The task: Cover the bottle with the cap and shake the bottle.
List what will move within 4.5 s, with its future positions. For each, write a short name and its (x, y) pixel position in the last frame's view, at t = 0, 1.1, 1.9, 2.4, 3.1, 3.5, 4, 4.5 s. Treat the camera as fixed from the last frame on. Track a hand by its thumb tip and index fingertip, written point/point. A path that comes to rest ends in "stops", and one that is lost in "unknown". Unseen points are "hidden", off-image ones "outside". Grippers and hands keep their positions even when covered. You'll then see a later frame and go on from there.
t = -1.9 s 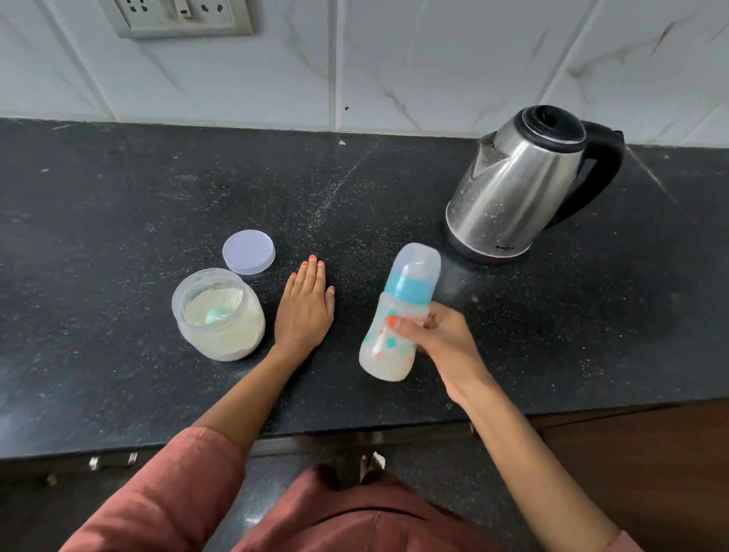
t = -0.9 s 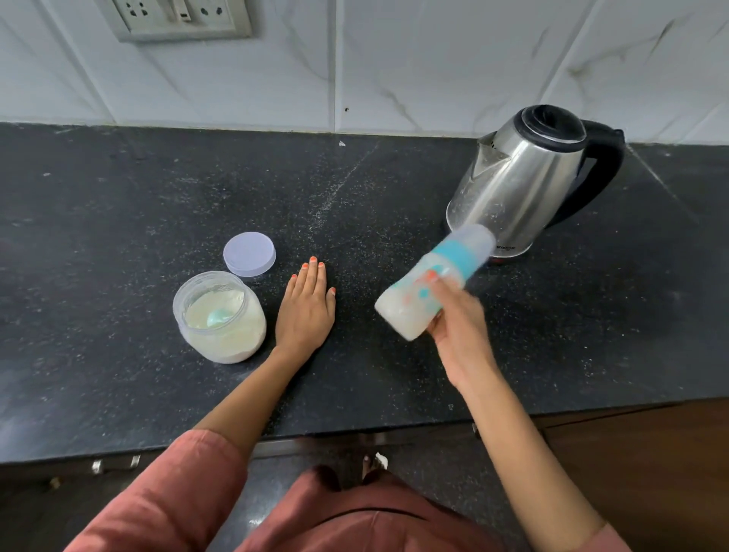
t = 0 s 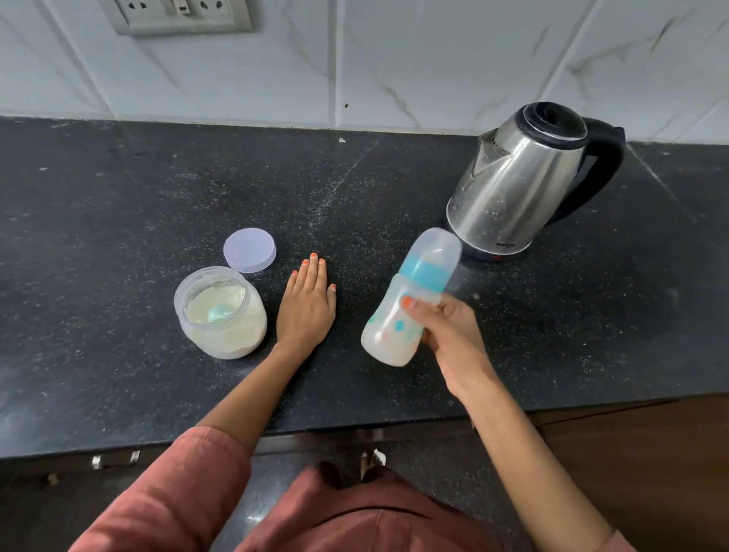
baby bottle with teal collar and clear cap: (411, 297) (396, 313) (417, 302) (454, 275) (453, 277) (452, 279) (438, 285) (403, 312)
right hand: (407, 298)/(403, 284) (387, 314)/(386, 303) (401, 298)/(406, 287) (441, 268)/(442, 256) (445, 269)/(445, 258) (442, 270)/(445, 262) (428, 278)/(430, 269) (387, 328)/(391, 302)

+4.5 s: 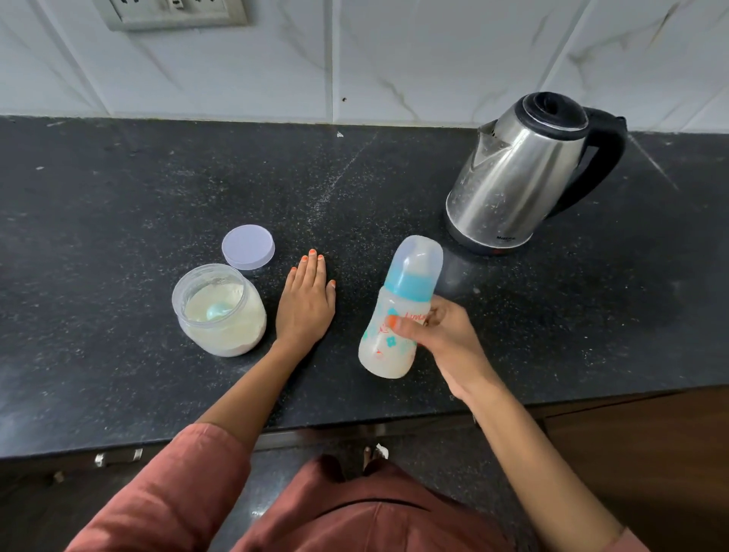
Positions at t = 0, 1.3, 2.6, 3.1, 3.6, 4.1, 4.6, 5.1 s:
baby bottle with teal collar and clear cap: (402, 307) (458, 268) (404, 287) (411, 285) (455, 258) (416, 284) (398, 298) (457, 261)
right hand: (386, 324)/(390, 298) (458, 257)/(455, 248) (386, 298)/(393, 274) (390, 295)/(403, 273) (439, 252)/(441, 236) (406, 280)/(409, 265) (373, 315)/(387, 286) (447, 257)/(446, 245)

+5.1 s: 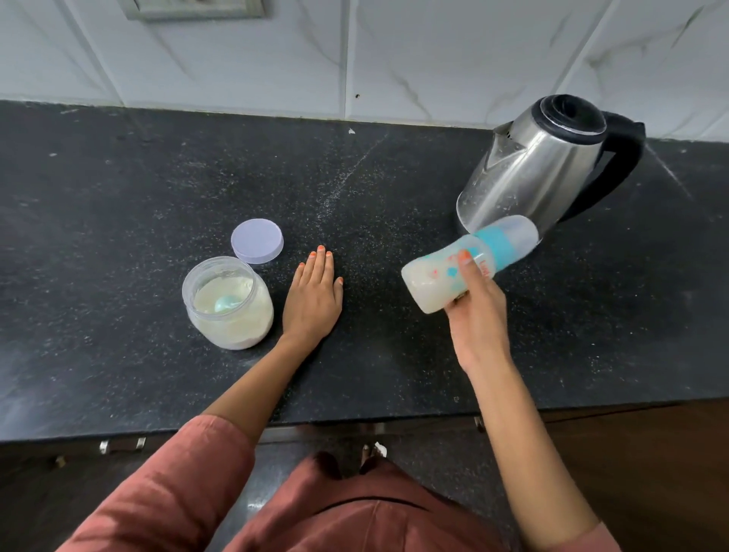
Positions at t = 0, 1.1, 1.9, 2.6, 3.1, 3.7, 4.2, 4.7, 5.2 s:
baby bottle with teal collar and clear cap: (468, 263) (467, 266) (471, 264) (448, 278) (473, 267) (422, 298) (456, 272) (437, 279) (425, 298)
right hand: (459, 258)/(458, 246) (461, 256)/(461, 246) (463, 254)/(462, 244) (433, 278)/(440, 261) (472, 255)/(470, 247) (413, 300)/(415, 286) (452, 265)/(451, 254) (432, 272)/(432, 262) (420, 300)/(417, 285)

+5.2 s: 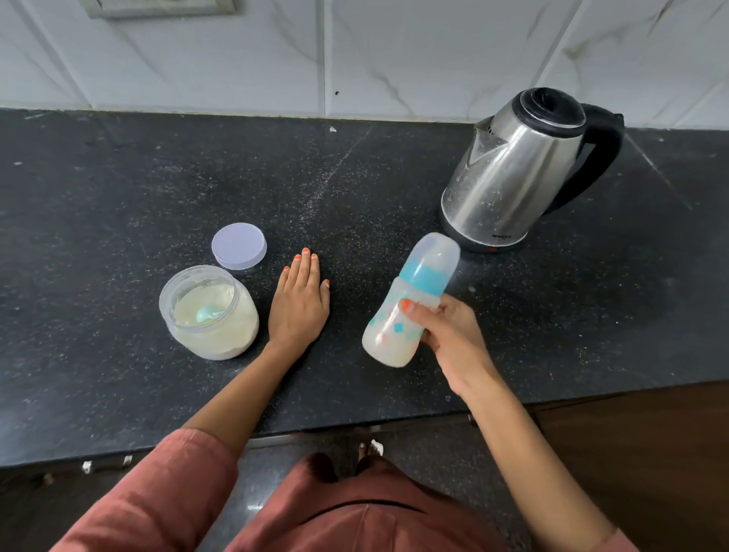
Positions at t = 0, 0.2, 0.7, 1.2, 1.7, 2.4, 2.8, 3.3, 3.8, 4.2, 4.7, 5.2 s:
baby bottle with teal collar and clear cap: (411, 300) (446, 272) (401, 302) (406, 295) (444, 261) (429, 274) (439, 266) (455, 273) (407, 290) (396, 300) (444, 272) (443, 270)
right hand: (406, 303)/(403, 287) (437, 264)/(437, 254) (391, 304)/(392, 289) (396, 295)/(397, 282) (437, 254)/(439, 245) (423, 267)/(421, 258) (435, 259)/(432, 247) (451, 263)/(450, 255) (398, 293)/(400, 279) (390, 303)/(388, 289) (442, 263)/(439, 253) (439, 261)/(439, 252)

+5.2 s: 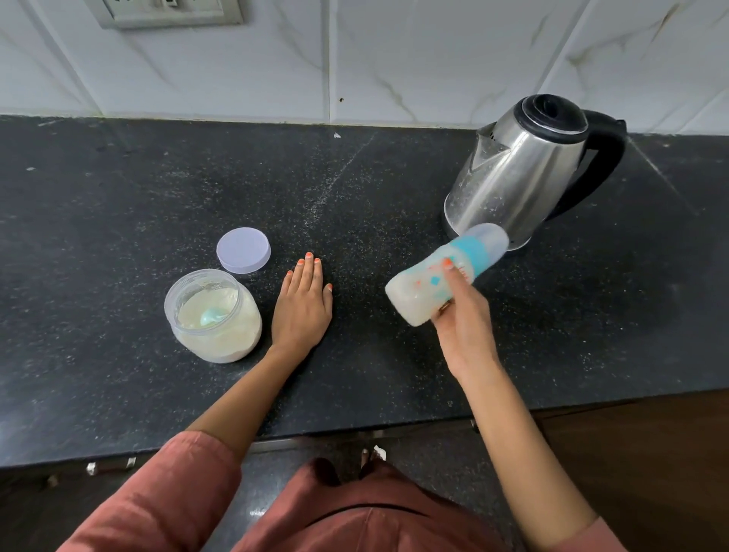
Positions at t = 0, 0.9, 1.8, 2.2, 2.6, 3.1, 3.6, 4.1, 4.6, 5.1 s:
baby bottle with teal collar and clear cap: (445, 274) (406, 303) (442, 279) (438, 283) (440, 273) (444, 280) (400, 310) (424, 292) (448, 275) (429, 290)
right hand: (441, 265)/(441, 256) (392, 308)/(395, 294) (437, 270)/(436, 262) (429, 278)/(432, 268) (432, 268)/(434, 258) (428, 279)/(436, 264) (384, 321)/(389, 301) (416, 292)/(418, 277) (433, 271)/(437, 258) (418, 287)/(422, 273)

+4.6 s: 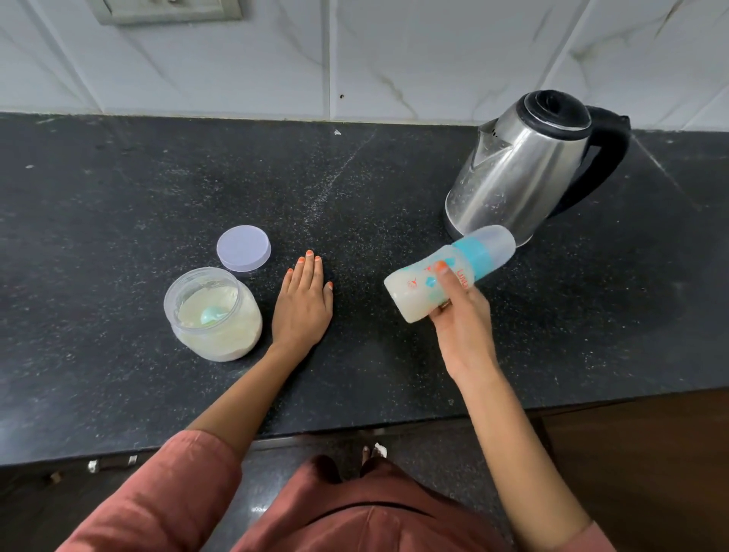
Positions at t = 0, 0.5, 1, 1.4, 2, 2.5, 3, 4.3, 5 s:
baby bottle with teal collar and clear cap: (449, 273) (430, 288) (427, 298) (432, 291) (455, 266) (468, 266) (413, 304) (445, 282) (443, 278)
right hand: (434, 270)/(438, 256) (418, 285)/(422, 272) (455, 278)/(412, 271) (465, 274)/(412, 271) (439, 270)/(445, 250) (448, 265)/(459, 250) (399, 320)/(403, 293) (429, 282)/(436, 268) (426, 280)/(434, 264)

